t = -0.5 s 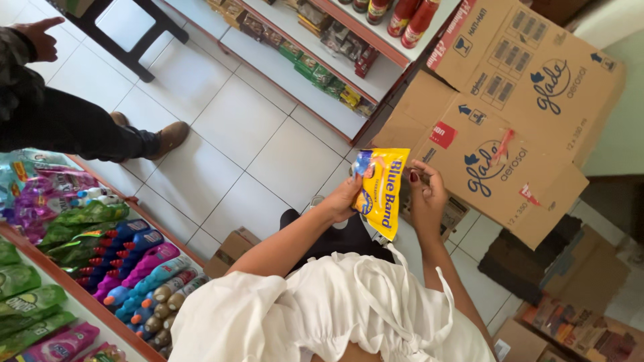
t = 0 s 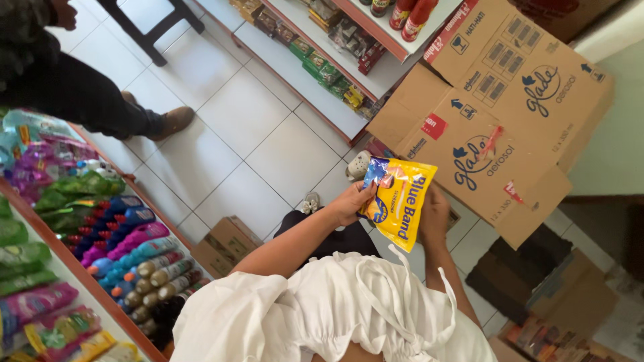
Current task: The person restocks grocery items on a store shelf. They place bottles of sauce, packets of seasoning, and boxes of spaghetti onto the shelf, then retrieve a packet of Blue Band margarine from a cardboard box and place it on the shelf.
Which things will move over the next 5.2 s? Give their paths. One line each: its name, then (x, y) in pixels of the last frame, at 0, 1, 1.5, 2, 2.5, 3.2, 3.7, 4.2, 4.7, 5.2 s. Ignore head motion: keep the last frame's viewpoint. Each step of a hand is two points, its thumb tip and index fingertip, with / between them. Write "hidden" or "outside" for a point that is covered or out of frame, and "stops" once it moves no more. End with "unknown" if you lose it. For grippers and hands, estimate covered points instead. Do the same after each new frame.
yellow Blue Band margarine packet: (399, 199) (400, 175) (385, 160) (383, 165) (346, 152) (352, 160) (349, 162) (348, 161) (367, 149) (356, 146)
dark green cleaning cloth: (424, 216) (431, 173) (418, 166) (416, 170) (455, 13) (423, 8) outside (477, 14) (399, 119) (384, 165)
left hand: (374, 182)/(382, 189) (373, 155)/(397, 161) (359, 145)/(380, 153) (360, 140)/(391, 153) (320, 135)/(350, 130) (323, 148)/(351, 145) (320, 152)/(345, 147) (318, 155)/(346, 149) (335, 134)/(359, 136) (326, 134)/(358, 138)
right hand: (425, 188)/(419, 182) (453, 154)/(443, 155) (413, 149)/(418, 132) (415, 151)/(416, 143) (453, 16)/outside (420, 25)/(416, 8) (422, 11)/(419, 4) outside (414, 111)/(409, 113) (383, 149)/(376, 146)

